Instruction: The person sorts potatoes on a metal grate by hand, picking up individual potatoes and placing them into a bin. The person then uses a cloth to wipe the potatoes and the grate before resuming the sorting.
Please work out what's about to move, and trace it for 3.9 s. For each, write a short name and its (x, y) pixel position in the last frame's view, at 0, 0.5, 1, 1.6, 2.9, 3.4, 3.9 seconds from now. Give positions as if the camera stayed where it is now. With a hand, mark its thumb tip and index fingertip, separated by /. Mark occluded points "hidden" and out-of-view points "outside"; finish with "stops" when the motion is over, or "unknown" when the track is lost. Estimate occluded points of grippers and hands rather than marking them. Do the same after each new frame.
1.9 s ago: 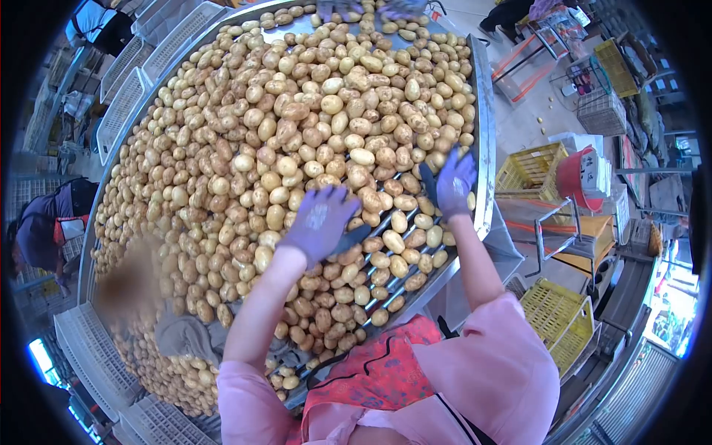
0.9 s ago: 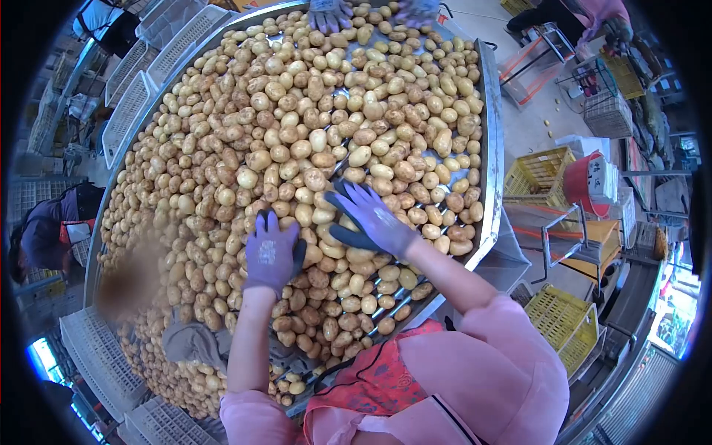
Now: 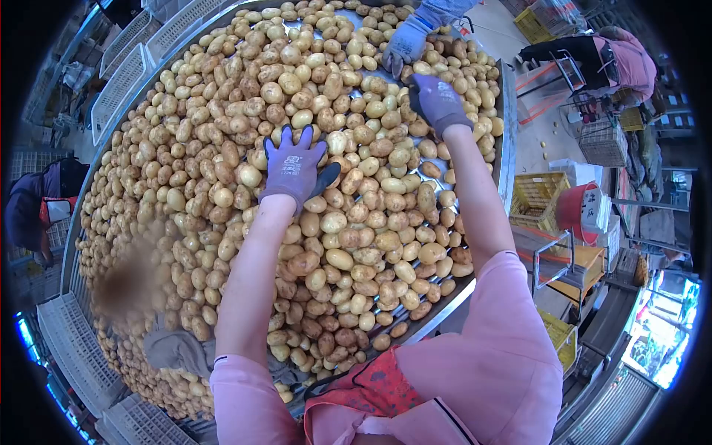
left hand: (336, 169)/(321, 145) (339, 210)/(331, 181) (383, 165)/(383, 130) (360, 254)/(349, 230) (345, 198)/(339, 185) (360, 297)/(353, 282) (397, 281)/(395, 249)
right hand: (413, 88)/(413, 85) (417, 121)/(429, 101) (419, 182)/(433, 157) (378, 195)/(380, 167) (358, 167)/(346, 160) (510, 256)/(507, 243) (506, 252)/(517, 238)

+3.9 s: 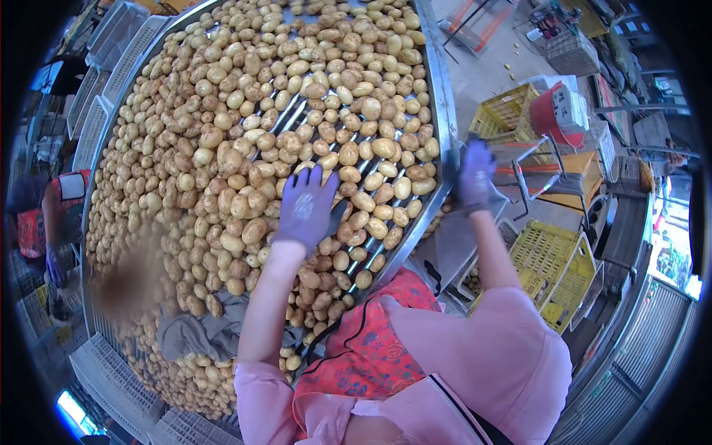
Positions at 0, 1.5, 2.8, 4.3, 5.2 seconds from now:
left hand: (340, 204)/(330, 175) (309, 225)/(301, 204) (302, 267)/(289, 244) (201, 251)/(199, 242) (280, 220)/(262, 197)
right hand: (465, 158)/(473, 142) (354, 164)/(347, 155) (344, 102)/(339, 85) (310, 143)/(305, 130) (424, 181)/(415, 181)

